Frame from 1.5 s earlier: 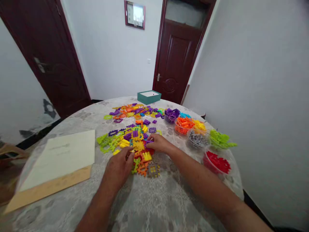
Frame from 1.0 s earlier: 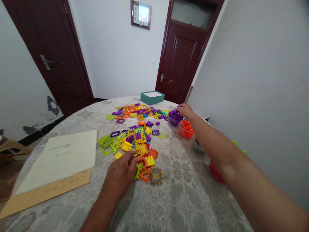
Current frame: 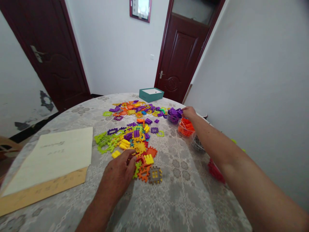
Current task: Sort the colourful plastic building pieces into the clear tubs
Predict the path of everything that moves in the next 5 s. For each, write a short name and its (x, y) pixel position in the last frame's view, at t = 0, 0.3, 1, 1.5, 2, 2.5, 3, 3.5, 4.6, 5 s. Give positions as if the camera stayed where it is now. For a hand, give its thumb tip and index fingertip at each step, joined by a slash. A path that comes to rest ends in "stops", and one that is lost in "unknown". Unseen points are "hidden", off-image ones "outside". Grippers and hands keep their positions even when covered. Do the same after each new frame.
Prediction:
grey square tile: (155, 175) (155, 175) (158, 177) (164, 158) (209, 136) hidden hidden hidden hidden hidden
solid yellow square tile: hidden hidden hidden (159, 177) (159, 177) (159, 177) (159, 177) (159, 177) (160, 175) (158, 169)
yellow ridged block: (149, 159) (149, 159) (149, 159) (149, 159) (149, 159) (149, 159) (149, 158) (158, 156) (134, 158) (148, 162)
left hand: (134, 157)/(136, 153) (134, 157)/(136, 152) (138, 159)/(139, 153) (143, 160)/(141, 153) (123, 151)/(122, 147) (127, 157)/(127, 151) (137, 164)/(138, 154) (144, 171)/(147, 160) (134, 154)/(135, 150) (148, 174)/(152, 153)

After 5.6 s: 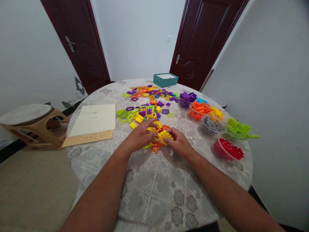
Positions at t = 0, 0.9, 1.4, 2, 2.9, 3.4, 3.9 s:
solid yellow square tile: (164, 137) (223, 110) hidden hidden hidden hidden hidden
left hand: (153, 134)/(156, 120) (137, 120)/(137, 119) (136, 120)/(135, 120) (134, 121)/(134, 121) (137, 121)/(137, 126) (139, 121)/(139, 125) (136, 120)/(136, 123)
right hand: (163, 139)/(163, 136) (226, 111)/(221, 108) (231, 107)/(223, 104) (180, 139)/(173, 137) (179, 140)/(173, 140) (175, 139)/(170, 138) (177, 141)/(171, 141)

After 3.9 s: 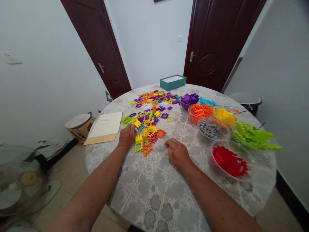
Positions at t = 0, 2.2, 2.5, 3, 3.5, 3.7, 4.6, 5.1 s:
pair of yellow ridged blocks: (139, 139) hidden (144, 135) (149, 141) stops
bunch of yellow gear pieces: (150, 130) (150, 130) (150, 130) (152, 130) (154, 129) (154, 128) (156, 131) (167, 126)
right hand: (169, 147)/(165, 146) (171, 148)/(165, 148) (170, 146)/(165, 145) (159, 134)/(157, 126) (160, 135)/(159, 127) (161, 130)/(161, 126) (158, 130)/(160, 127) (166, 127)/(170, 126)

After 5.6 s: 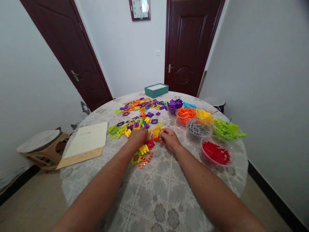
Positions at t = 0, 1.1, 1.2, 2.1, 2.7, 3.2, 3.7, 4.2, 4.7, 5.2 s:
pair of yellow ridged blocks: (144, 150) (144, 150) (144, 150) (144, 150) (144, 150) (144, 148) (145, 147) (145, 143) (200, 98) (211, 108)
bunch of yellow gear pieces: (157, 131) (176, 111) (199, 101) (211, 114) hidden hidden hidden hidden hidden hidden
left hand: (145, 135)/(147, 135) (127, 131)/(129, 134) (125, 132)/(128, 133) unknown
right hand: (159, 133)/(160, 131) (177, 116)/(177, 106) (200, 105)/(201, 97) (216, 114)/(219, 113) (169, 137)/(166, 134) (144, 154)/(143, 146) (146, 150)/(146, 147) (147, 146)/(145, 138) (200, 101)/(199, 96) (208, 109)/(208, 107)

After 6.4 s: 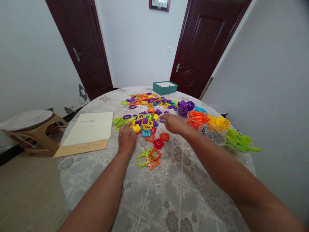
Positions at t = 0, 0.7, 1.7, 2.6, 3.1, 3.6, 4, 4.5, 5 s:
yellow ridged block: (136, 128) (144, 130) (152, 130) (156, 134) (164, 132) (223, 109) (221, 119) hidden hidden
yellow ridged block: (155, 117) (155, 125) (169, 129) (158, 132) (169, 129) (225, 108) (223, 119) hidden hidden
left hand: (133, 131)/(134, 123) (142, 135)/(143, 129) (153, 133)/(152, 132) (160, 138)/(158, 134) (161, 137)/(157, 131) (153, 134)/(151, 135) (151, 133)/(149, 135) (150, 133)/(149, 134) (146, 132)/(147, 132)
right hand: (166, 123)/(160, 119) (159, 128)/(155, 124) (169, 133)/(167, 134) (161, 139)/(162, 130) (168, 134)/(167, 129) (222, 112)/(224, 111) (222, 114)/(227, 113) (222, 112)/(224, 111) (167, 143)/(161, 134)

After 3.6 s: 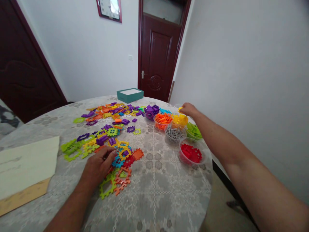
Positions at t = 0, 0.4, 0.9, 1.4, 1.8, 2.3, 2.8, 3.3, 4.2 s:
yellow ridged block: (181, 109) (182, 118) hidden hidden hidden hidden hidden hidden hidden
yellow ridged block: (182, 108) (184, 118) hidden hidden hidden hidden hidden hidden hidden
yellow square frame: (125, 153) (125, 153) (125, 153) (125, 153) (125, 156) (124, 149) (126, 146) (112, 155) (90, 151)
left hand: (117, 152)/(116, 153) (115, 152)/(115, 153) (113, 152)/(114, 153) (109, 152)/(111, 151) (115, 156)/(118, 152) (117, 154)/(117, 153) (106, 153)/(103, 150) (111, 155)/(111, 152) (90, 153)/(85, 150)
right hand: (181, 112)/(182, 111) (182, 113)/(185, 111) (181, 112)/(182, 110) (135, 156)/(127, 149) (128, 160)/(124, 158) (130, 154)/(125, 148) (126, 150)/(126, 147) (118, 161)/(114, 156) (121, 145)/(120, 146)

